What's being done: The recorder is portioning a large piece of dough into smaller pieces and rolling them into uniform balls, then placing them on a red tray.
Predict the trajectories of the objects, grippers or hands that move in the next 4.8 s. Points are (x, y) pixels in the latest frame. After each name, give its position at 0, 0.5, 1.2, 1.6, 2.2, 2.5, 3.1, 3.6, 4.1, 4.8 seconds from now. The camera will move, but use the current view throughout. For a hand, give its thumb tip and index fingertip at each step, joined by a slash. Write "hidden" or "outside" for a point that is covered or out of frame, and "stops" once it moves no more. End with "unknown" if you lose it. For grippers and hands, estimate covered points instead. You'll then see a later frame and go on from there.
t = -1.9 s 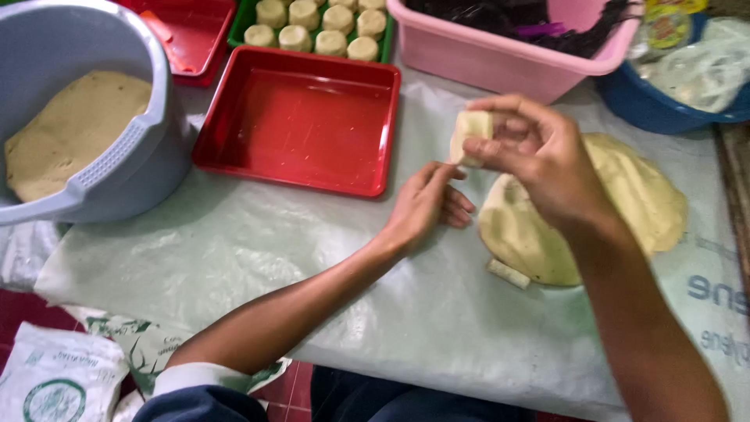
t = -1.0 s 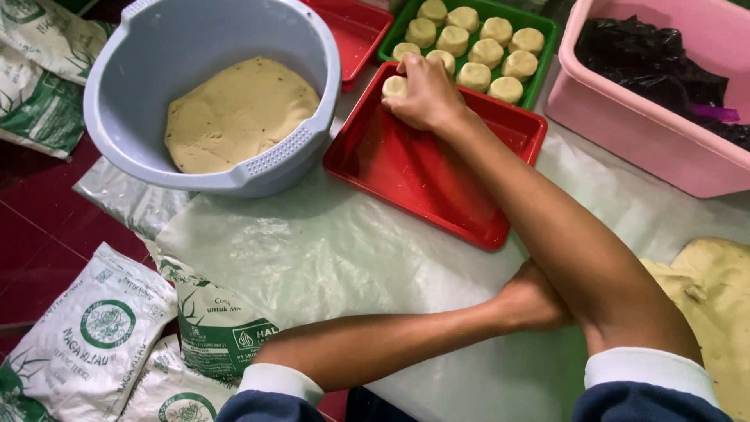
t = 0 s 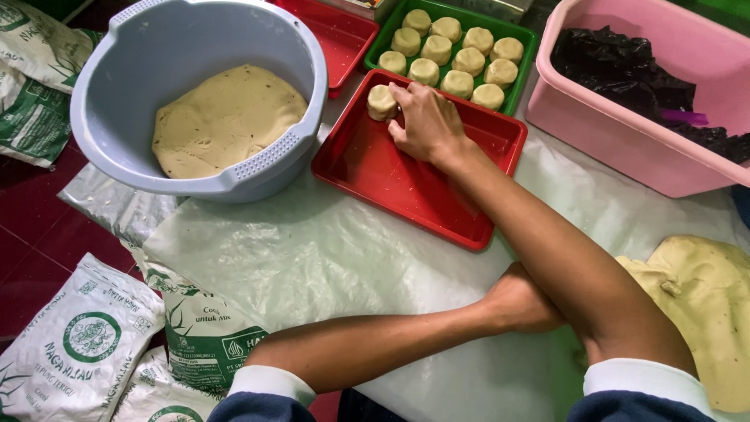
shaped round dough ball: (382, 102) (397, 93) stops
left hand: (565, 298)/(544, 302) (560, 294)/(542, 301) (610, 314)/(612, 286) (617, 297)/(623, 278) (660, 252)/(658, 241) (688, 269)/(658, 241) (704, 315)/(673, 289) (686, 310)/(668, 292) (673, 307)/(659, 283) (671, 299)/(673, 280)
right hand: (394, 121)/(392, 87) (400, 122)/(397, 98) (697, 266)/(694, 246) (652, 277)/(653, 267) (624, 270)/(638, 265) (639, 268)/(662, 271) (728, 241)/(711, 288) (728, 263)/(734, 295) (702, 295)/(717, 283) (706, 292)/(694, 278)

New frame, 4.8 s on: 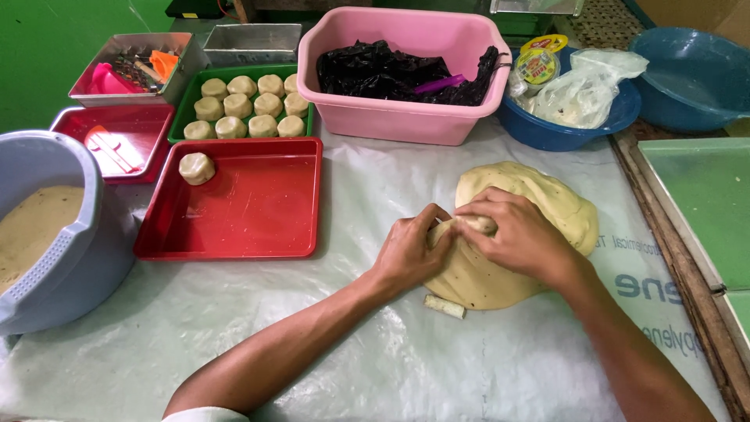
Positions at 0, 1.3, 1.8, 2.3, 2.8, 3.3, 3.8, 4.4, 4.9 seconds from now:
small lump of dough: (478, 224) (505, 211) (496, 217) (501, 215) (486, 217) (490, 216) (510, 210) (505, 207) (510, 217)
left hand: (451, 238)/(448, 224) (450, 231)/(448, 221) (476, 245)/(479, 226) (457, 223)/(459, 218) (454, 216)/(452, 214) (451, 215)/(447, 210) (465, 234)/(468, 227) (460, 230)/(466, 226) (463, 225)/(456, 197)
right hand: (462, 224)/(459, 216) (487, 225)/(484, 209) (476, 230)/(465, 214) (480, 221)/(477, 208) (458, 220)/(459, 207) (468, 216)/(463, 219) (507, 187)/(510, 211) (506, 188)/(490, 181) (493, 168)/(506, 219)

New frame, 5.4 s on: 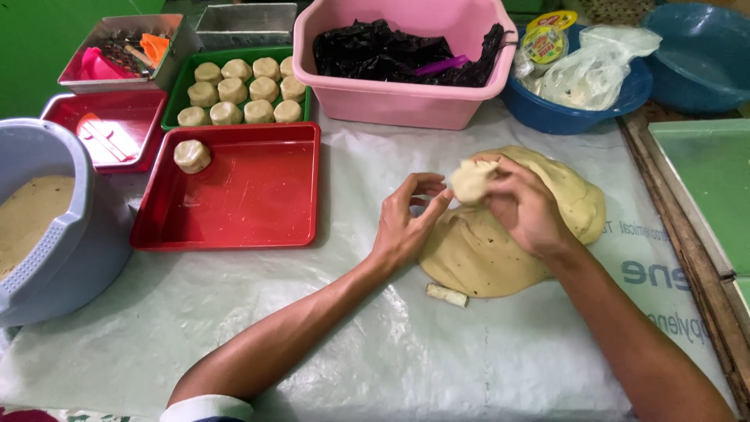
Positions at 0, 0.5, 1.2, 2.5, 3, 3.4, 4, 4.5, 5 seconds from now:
small lump of dough: (471, 182) (429, 180) (401, 177) (411, 199) (433, 226) (437, 235) (442, 249) (427, 224) (417, 214)
large mass of dough: (511, 225) (511, 225) (511, 225) (522, 212) (516, 211) (519, 211) stops
left hand: (452, 194)/(441, 180) (451, 186)/(439, 193) (415, 179)/(407, 177) (438, 205)/(424, 196) (459, 229)/(458, 219) (484, 266)/(511, 234) (464, 255)/(480, 250) (444, 225)/(456, 223) (443, 211)/(446, 215)
right hand: (491, 182)/(473, 160) (442, 207)/(439, 163) (417, 248)/(430, 230) (462, 286)/(451, 236) (506, 232)/(494, 213) (540, 205)/(512, 187) (450, 190)/(458, 155) (450, 204)/(441, 195) (452, 199)/(452, 200)

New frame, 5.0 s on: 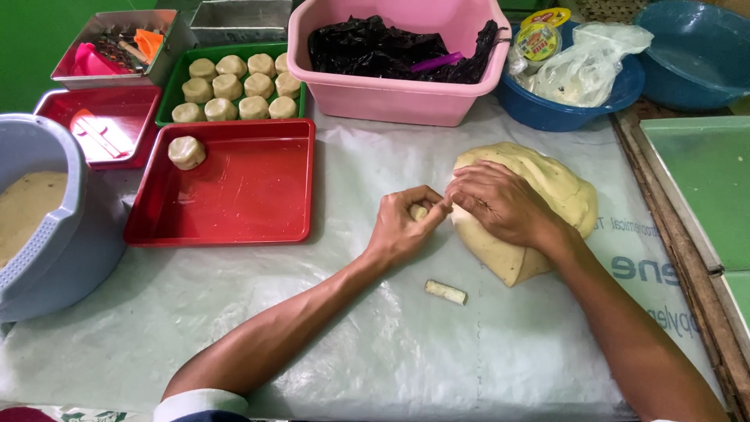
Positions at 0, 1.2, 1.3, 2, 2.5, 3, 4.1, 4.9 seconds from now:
small lump of dough: (418, 212) (416, 206) (422, 207) (419, 214) (421, 203) (417, 206) (410, 209) (506, 199)
left hand: (444, 209)/(447, 213) (451, 205)/(438, 208) (461, 216)/(442, 203) (449, 196)/(441, 208) (456, 207)/(448, 193) (425, 198)/(436, 176) (407, 165)/(419, 200) (409, 169)/(447, 180)
right hand: (452, 197)/(452, 199) (472, 210)/(469, 204) (475, 206)/(472, 202) (483, 171)/(483, 161) (440, 209)/(439, 195) (457, 195)/(453, 173) (437, 219)/(435, 186) (473, 180)/(479, 190)

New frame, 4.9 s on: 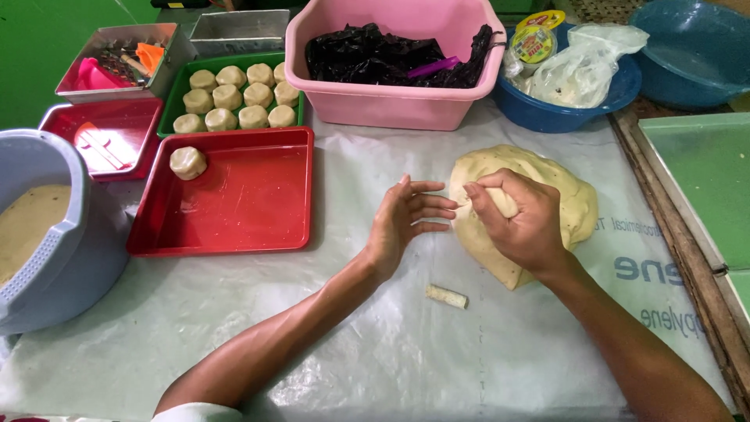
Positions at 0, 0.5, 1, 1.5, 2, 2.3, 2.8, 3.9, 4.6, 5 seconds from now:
small lump of dough: (499, 202) (484, 193) (473, 207) (486, 215) (470, 199) (439, 208) (394, 194) (409, 215) (410, 204) (415, 207)
left hand: (402, 174)/(442, 184) (407, 182)/(433, 189) (404, 180)/(425, 190) (420, 188)/(436, 199) (422, 189)/(437, 199) (435, 195)/(442, 187) (418, 190)/(419, 176) (434, 203)/(428, 224) (427, 185)/(426, 190) (426, 183)/(435, 192)
right hand: (466, 183)/(472, 193) (457, 197)/(462, 172) (445, 213)/(443, 209) (455, 193)/(474, 237) (458, 210)/(450, 203) (431, 222)/(442, 161) (426, 232)/(435, 160) (472, 207)/(466, 201) (462, 180)/(479, 164) (427, 208)/(424, 205)

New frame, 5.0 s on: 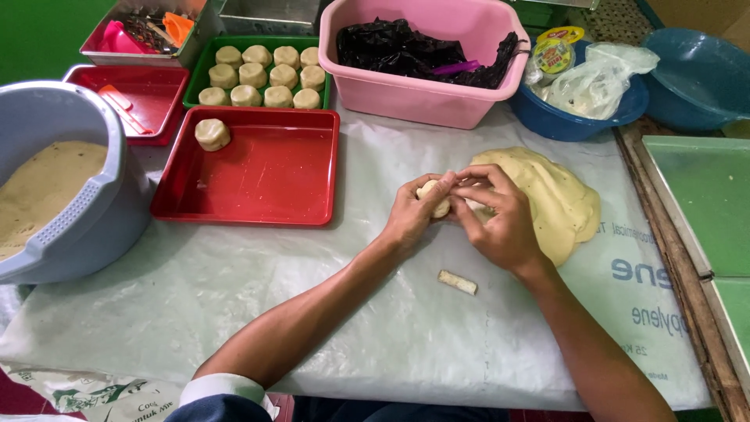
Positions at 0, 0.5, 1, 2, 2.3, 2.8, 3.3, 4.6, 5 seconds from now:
left hand: (449, 174)/(454, 184) (438, 168)/(453, 176) (452, 179)/(461, 179) (446, 176)/(453, 192) (438, 167)/(455, 191) (445, 174)/(456, 190) (458, 183)/(459, 189) (427, 164)/(431, 203) (386, 151)/(443, 169)
right hand: (451, 197)/(449, 194) (478, 177)/(477, 159) (476, 176)/(479, 158) (471, 180)/(475, 163) (471, 180)/(473, 163) (468, 182)/(469, 164) (467, 184)/(466, 168) (456, 190)/(458, 172) (406, 199)/(407, 166)

